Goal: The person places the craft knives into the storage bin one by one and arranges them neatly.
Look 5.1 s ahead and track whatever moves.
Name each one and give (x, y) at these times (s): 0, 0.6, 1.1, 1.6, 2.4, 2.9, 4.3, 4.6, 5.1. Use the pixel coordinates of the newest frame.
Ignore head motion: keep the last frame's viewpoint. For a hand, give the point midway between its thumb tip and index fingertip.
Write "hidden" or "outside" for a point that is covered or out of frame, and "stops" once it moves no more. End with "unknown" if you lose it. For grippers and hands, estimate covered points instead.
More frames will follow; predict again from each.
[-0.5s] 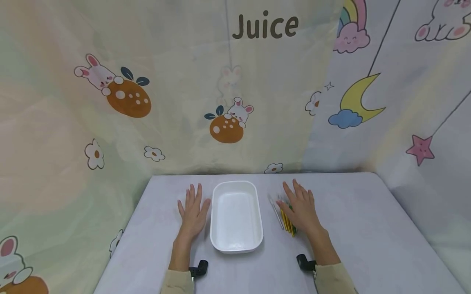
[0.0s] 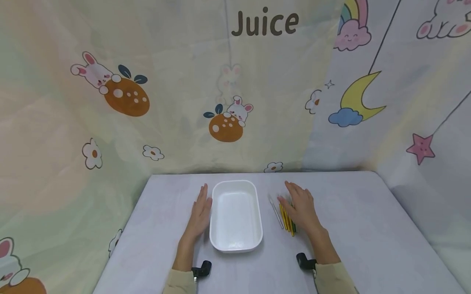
silver craft knife: (277, 212) (277, 212) (277, 212) (277, 212) (276, 211) (272, 211) (270, 206) (269, 204) (268, 199)
left hand: (209, 192) (215, 194) (216, 196) stops
right hand: (284, 191) (277, 189) (274, 190) (273, 190) (270, 202) (268, 206) (267, 199) (267, 197) (266, 193)

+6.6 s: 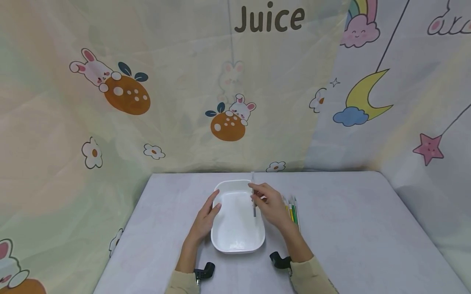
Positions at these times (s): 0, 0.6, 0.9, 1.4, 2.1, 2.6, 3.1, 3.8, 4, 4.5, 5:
silver craft knife: (253, 194) (242, 201) (238, 204) (231, 209) (228, 216) (229, 222) (229, 224) (227, 226) (227, 226) (227, 225) (222, 227)
right hand: (251, 192) (238, 198) (234, 202) (229, 205) (225, 215) (225, 222) (225, 226) (223, 229) (223, 228) (223, 226) (228, 219)

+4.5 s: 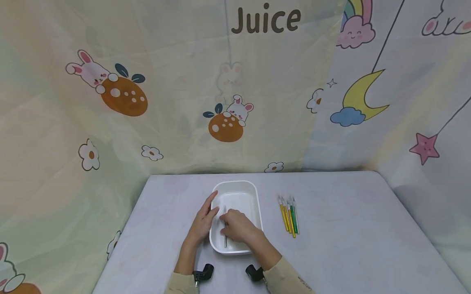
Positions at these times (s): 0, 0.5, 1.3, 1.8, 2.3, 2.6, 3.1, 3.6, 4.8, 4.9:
right hand: (221, 227) (226, 220) (241, 202) (255, 189) (262, 187) (264, 188) (268, 190) (271, 196) (276, 205) (275, 206)

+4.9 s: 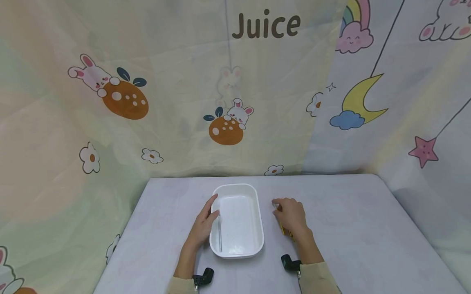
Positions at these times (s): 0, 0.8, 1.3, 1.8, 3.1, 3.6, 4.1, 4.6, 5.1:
yellow craft knife: (280, 220) (276, 219) (277, 218) (275, 211) (267, 205) (260, 204) (255, 205) (249, 207) (242, 210)
right hand: (275, 208) (276, 208) (276, 206) (273, 199) (264, 193) (257, 196) (253, 197) (247, 200) (239, 204)

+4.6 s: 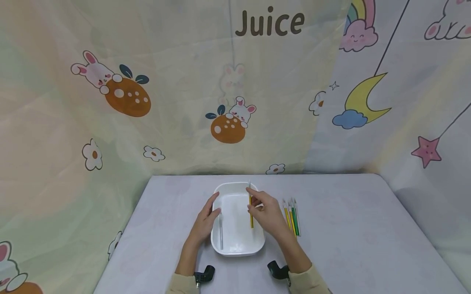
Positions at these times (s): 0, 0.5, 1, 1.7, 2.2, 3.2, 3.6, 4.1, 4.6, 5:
yellow craft knife: (251, 206) (244, 209) (234, 214) (231, 222) (230, 226) (228, 230) stops
right hand: (248, 199) (241, 202) (231, 209) (227, 218) (226, 223) (225, 228) (225, 229) (226, 214) (244, 200) (267, 192)

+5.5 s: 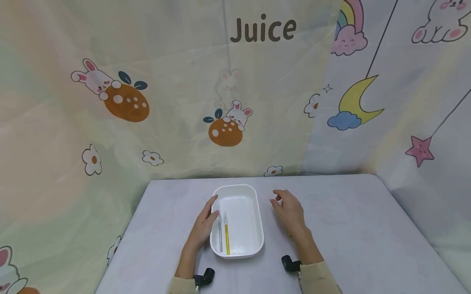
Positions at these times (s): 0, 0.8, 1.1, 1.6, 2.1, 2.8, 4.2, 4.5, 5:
yellow craft knife: (285, 218) (285, 218) (284, 220) (282, 222) (281, 218) (273, 207) (249, 213) (244, 214) (237, 219)
right hand: (274, 197) (281, 206) (279, 210) (277, 212) (277, 207) (270, 195) (244, 200) (240, 202) (233, 207)

